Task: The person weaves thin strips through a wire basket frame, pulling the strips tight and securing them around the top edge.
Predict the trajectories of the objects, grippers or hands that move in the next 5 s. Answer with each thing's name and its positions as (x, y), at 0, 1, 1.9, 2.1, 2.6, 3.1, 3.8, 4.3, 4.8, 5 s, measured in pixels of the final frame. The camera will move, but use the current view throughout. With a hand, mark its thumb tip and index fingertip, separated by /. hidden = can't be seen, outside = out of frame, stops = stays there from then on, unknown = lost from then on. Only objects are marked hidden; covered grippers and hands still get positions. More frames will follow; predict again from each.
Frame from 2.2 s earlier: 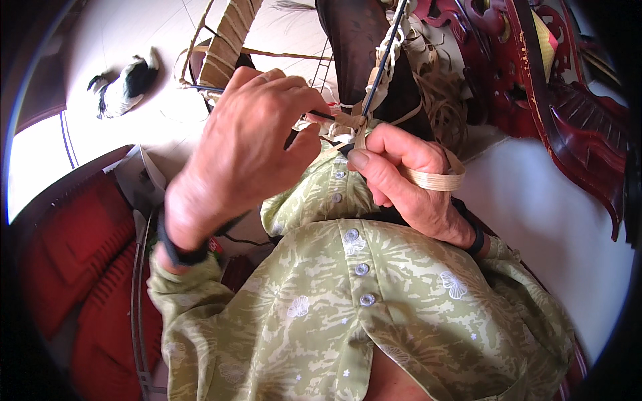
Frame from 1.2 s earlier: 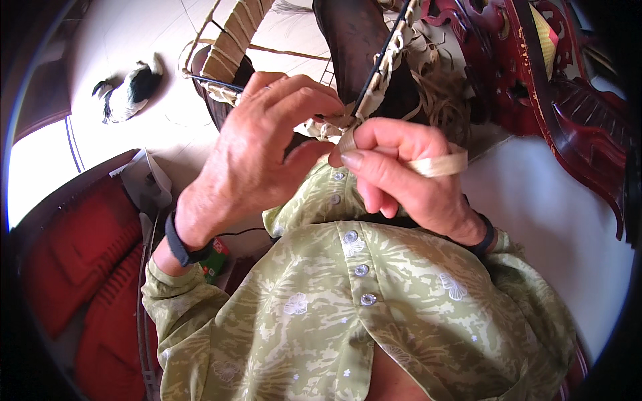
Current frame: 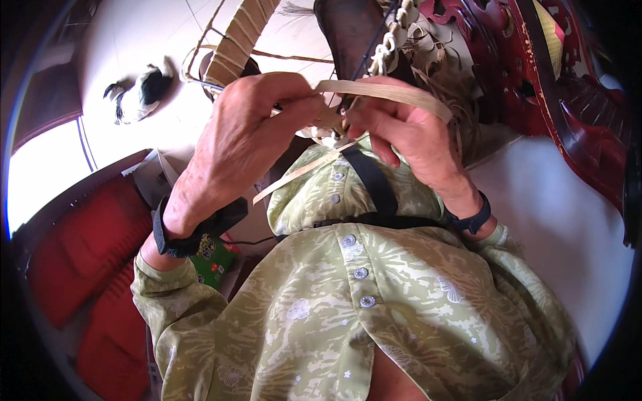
wire basket frame with woven strips: (301, 45) (299, 36) (299, 39) (300, 40) (301, 40) (300, 43) (298, 45) (298, 40) (285, 38) (299, 39)
long flat beige weaving strip: (386, 92) (379, 86) (380, 40) (382, 43) (366, 50) (364, 53) (377, 132) (416, 90) (479, 135) (481, 117)
left hand: (312, 112)/(307, 113) (318, 100)/(311, 107) (326, 119)/(325, 114) (325, 126)/(330, 120) (321, 130)/(329, 112) (341, 137)/(342, 123) (349, 147)/(344, 125) (363, 138)/(351, 125) (338, 108)/(334, 106) (340, 116)/(334, 115)
right hand: (351, 110)/(338, 106) (349, 97)/(329, 84) (351, 120)/(347, 116) (364, 129)/(361, 130) (373, 133)/(373, 146) (378, 141)/(384, 140) (383, 143)/(399, 142) (476, 128)/(448, 136) unknown

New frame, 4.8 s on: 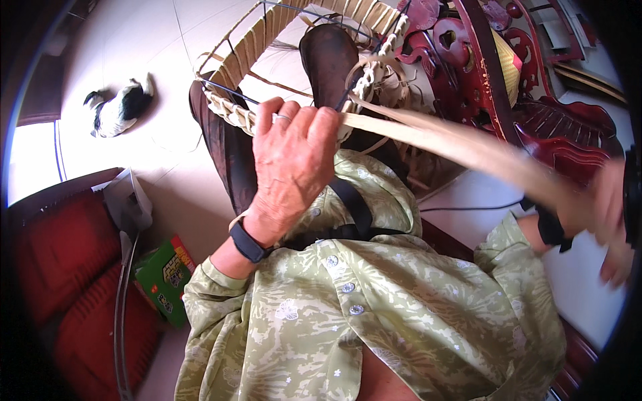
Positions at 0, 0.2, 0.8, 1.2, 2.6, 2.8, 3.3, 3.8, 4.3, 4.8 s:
wire basket frame with woven strips: (301, 58) (312, 61) (325, 64) (333, 73) (315, 32) (311, 28) (309, 44) (307, 36) stops
long flat beige weaving strip: (451, 145) (451, 138) (376, 174) (414, 202) (338, 121) (381, 163) (374, 162) (365, 162) (367, 169) (372, 157)
left hand: (335, 125)/(333, 122) (336, 131)/(332, 129) (331, 157)/(333, 143) (354, 165)/(351, 162) (309, 107)/(309, 98) (303, 102)/(305, 90) (311, 126)/(310, 115) (313, 123)/(315, 112) (309, 128)/(312, 116) (317, 134)/(317, 125)

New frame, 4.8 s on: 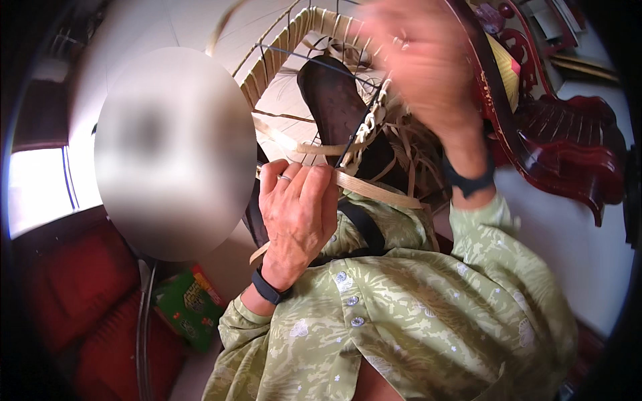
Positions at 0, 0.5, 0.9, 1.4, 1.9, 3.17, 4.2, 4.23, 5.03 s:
wire basket frame with woven strips: (313, 88) (308, 70) (301, 73) (293, 81) (308, 82) (301, 87) (296, 87) stops
long flat beige weaving strip: (379, 193) (364, 172) (364, 178) (398, 139) (341, 170) (392, 140) (347, 177) (357, 144) (384, 127)
left hand: (328, 178)/(328, 172) (317, 155)/(316, 149) (311, 155)/(310, 152) (315, 163)/(314, 158) (317, 162)/(315, 160) (321, 172)/(320, 167) (311, 169)/(310, 168) stops
right hand: (402, 29)/(396, 18) (408, 152)/(404, 152) (466, 150)/(468, 142) (468, 149)/(464, 158) (357, 162)/(368, 158) (483, 127)/(488, 123) (373, 167)/(381, 167) (388, 164)/(387, 168) (478, 140)/(470, 144)

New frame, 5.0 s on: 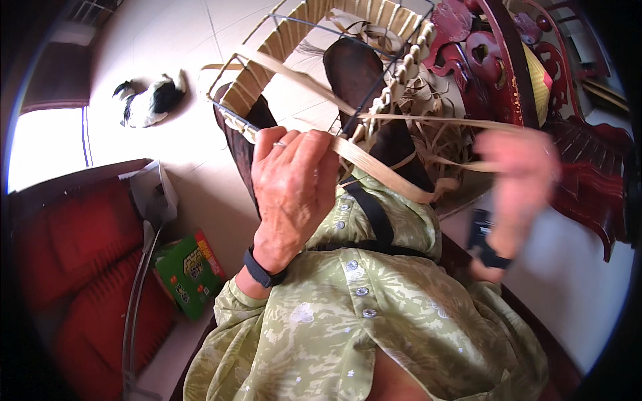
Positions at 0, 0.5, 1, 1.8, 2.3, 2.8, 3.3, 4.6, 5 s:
wire basket frame with woven strips: (321, 62) (324, 60) (328, 67) (329, 73) (323, 81) (327, 93) (335, 93) (342, 97) (340, 100)
long flat beige weaving strip: (411, 118) (377, 135) (455, 174) (446, 139) (370, 165) (371, 165) (364, 157) (385, 136) (383, 135)
left hand: (329, 150)/(328, 148) (326, 149)/(326, 147) (331, 157)/(330, 151) (333, 153)/(332, 147) (331, 155)/(334, 149) (337, 165)/(342, 159) (351, 187)/(343, 170) (352, 191)/(348, 170) (354, 194)/(346, 176)
right hand: (507, 149)/(499, 152) (404, 125)/(412, 121) (610, 223)/(604, 211) (602, 207)/(595, 201) (391, 155)/(398, 154) (353, 151)/(343, 144) (338, 131)/(329, 134) (373, 183)/(372, 196) (384, 162)/(380, 190)

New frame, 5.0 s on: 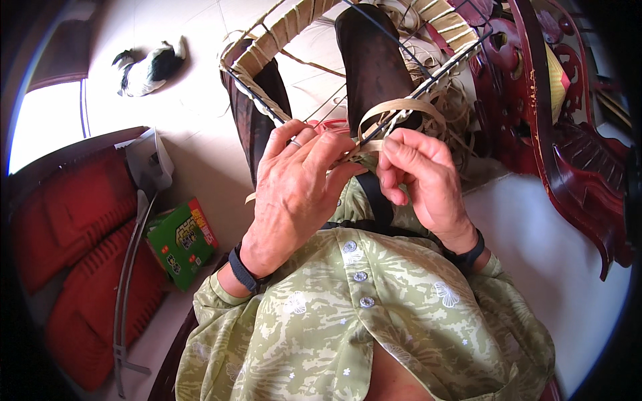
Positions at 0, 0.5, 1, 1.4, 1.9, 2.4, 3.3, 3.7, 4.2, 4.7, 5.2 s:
wire basket frame with woven strips: (346, 65) (346, 66) (352, 61) (350, 56) (369, 58) (361, 56) (351, 64) (361, 62) (355, 60) (325, 38) (322, 39)
long flat beige weaving strip: (391, 106) (382, 144) (397, 160) (457, 214) (384, 180) (391, 154) (399, 172) (390, 183) (439, 154) (443, 117) (357, 138)
left hand: (355, 168)/(347, 148) (354, 166)/(347, 142) (366, 150)/(362, 148) (359, 144)/(354, 142) (355, 150)/(354, 143) (352, 149)/(357, 137) (349, 153)/(352, 137) (350, 151)/(353, 145) (361, 158)/(356, 157) (337, 77)/(326, 83) (318, 102)/(324, 84)
right hand: (390, 136)/(384, 166) (385, 142)/(374, 167) (391, 177)/(419, 164) (539, 326)/(540, 292) (375, 160)/(386, 153) (405, 146)/(404, 133) (445, 157)/(435, 164) (492, 144)/(492, 142) (497, 182)/(483, 185) (576, 305)/(571, 299) (530, 132)/(530, 121)

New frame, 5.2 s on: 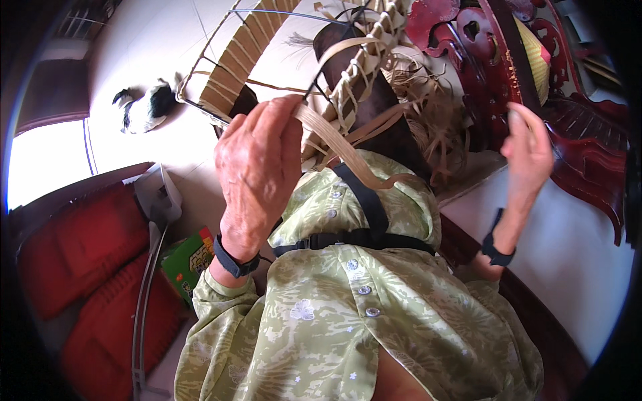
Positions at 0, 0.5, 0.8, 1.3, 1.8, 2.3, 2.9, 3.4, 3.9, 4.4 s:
long flat beige weaving strip: (346, 150) (398, 135) (430, 147) (416, 127) (348, 179) (464, 162) (456, 120) (355, 181) (449, 179) (406, 123)
left hand: (296, 119)/(298, 102) (299, 145)/(304, 123) (301, 143)/(306, 120) (310, 150)/(311, 127) (308, 149)/(311, 128) (312, 146)/(314, 128) (312, 155)/(314, 134) (312, 158)/(316, 135) (313, 149)/(315, 129) (311, 149)/(315, 130)
right hand: (513, 113)/(512, 102) (462, 135)/(448, 137) (570, 164)/(564, 170) (465, 147)/(459, 157) (381, 156)/(386, 137) (608, 179)/(605, 166) (611, 143)/(607, 165) (357, 184)/(379, 161) (604, 146)/(596, 145) (461, 125)/(447, 136)

